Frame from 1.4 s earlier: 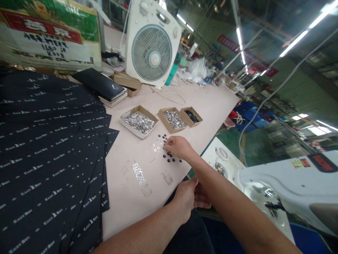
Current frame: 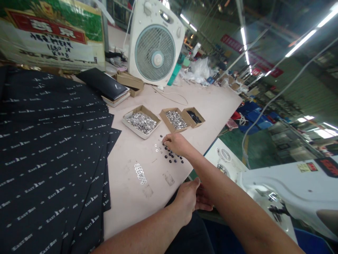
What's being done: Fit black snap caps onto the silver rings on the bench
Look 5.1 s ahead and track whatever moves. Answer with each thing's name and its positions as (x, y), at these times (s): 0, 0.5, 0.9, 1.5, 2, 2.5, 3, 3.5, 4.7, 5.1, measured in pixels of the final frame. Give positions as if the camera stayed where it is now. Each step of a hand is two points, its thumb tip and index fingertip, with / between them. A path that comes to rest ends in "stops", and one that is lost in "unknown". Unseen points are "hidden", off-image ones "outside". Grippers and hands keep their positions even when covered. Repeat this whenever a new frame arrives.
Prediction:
left hand: (198, 178)/(207, 188) (200, 178)/(208, 188) (196, 180)/(207, 189) (201, 180)/(209, 189) (201, 183)/(209, 188) (194, 178)/(207, 187) (191, 175)/(206, 186) (191, 176)/(204, 183) (193, 176)/(206, 189) (190, 174)/(205, 185)
right hand: (167, 143)/(163, 144) (166, 143)/(164, 143) (169, 139)/(166, 137) (165, 138)/(160, 135) (164, 138)/(160, 137) (175, 138)/(171, 136) (195, 201)/(192, 195) (195, 194)/(193, 197) (161, 138)/(162, 140) (168, 136)/(166, 139)

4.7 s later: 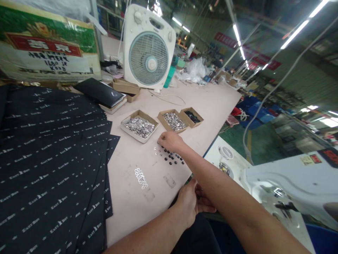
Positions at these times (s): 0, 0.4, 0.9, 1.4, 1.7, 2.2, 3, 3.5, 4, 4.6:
black snap cap: hidden hidden hidden hidden (190, 170) (159, 151) stops
left hand: (195, 176)/(208, 189) (191, 175)/(207, 186) (192, 175)/(210, 188) (189, 173)/(206, 184) (189, 173)/(209, 186) (191, 171)/(208, 185) (189, 172)/(207, 185) stops
right hand: (160, 141)/(161, 142) (166, 139)/(165, 142) (198, 193)/(194, 191) (194, 191)/(193, 193) (192, 170)/(192, 173) (162, 149)/(161, 151) (167, 147)/(166, 149) (196, 201)/(197, 202) (199, 202)/(199, 203) (197, 178)/(195, 182)

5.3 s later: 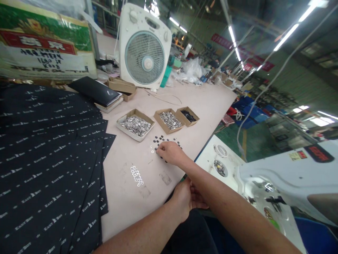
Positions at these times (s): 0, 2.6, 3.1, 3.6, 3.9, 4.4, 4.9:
black snap cap: hidden hidden hidden (195, 116) (202, 157) (210, 188) (208, 190)
right hand: (159, 150)/(159, 152) (190, 118)/(190, 118) (191, 118)/(189, 117) (194, 119)/(192, 117) (203, 159)/(200, 156) (209, 190)/(207, 185) (211, 192)/(206, 188)

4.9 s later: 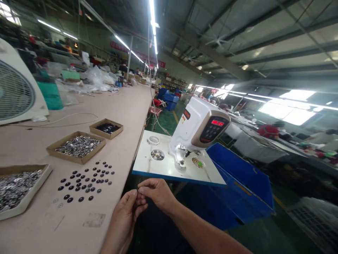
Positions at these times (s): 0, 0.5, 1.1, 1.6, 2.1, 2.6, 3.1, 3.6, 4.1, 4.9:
black snap cap: (138, 189) (137, 190) (138, 191) (84, 193) (57, 201) (56, 209) stops
black snap cap: hidden hidden hidden hidden hidden hidden hidden hidden (129, 190) (121, 179)
left hand: (140, 190)/(141, 193) (137, 191)/(138, 191) (136, 192)/(137, 191) (137, 190)/(141, 191) (137, 188)/(143, 190) (138, 189)/(144, 192) (136, 187)/(144, 190) (134, 188)/(137, 191) (131, 191)/(135, 188) (124, 188)/(134, 186)
right hand: (139, 190)/(138, 187) (140, 190)/(138, 188) (141, 190)/(141, 190) (85, 191)/(87, 194) (60, 198)/(63, 200) (55, 204)/(64, 204) (53, 208)/(59, 205) (87, 190)/(88, 194) (129, 192)/(128, 196) (124, 180)/(124, 179)

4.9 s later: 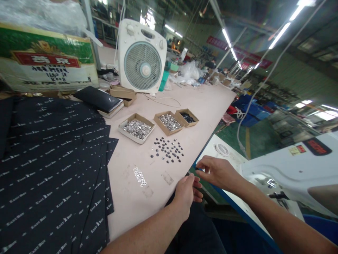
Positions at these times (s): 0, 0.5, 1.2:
black snap cap: (196, 168) (153, 146) (152, 148)
left hand: (191, 175)/(199, 181) (201, 182)/(206, 190) (203, 182)/(207, 190)
right hand: (199, 170)/(198, 170) (155, 148)/(154, 147) (155, 149)/(153, 147)

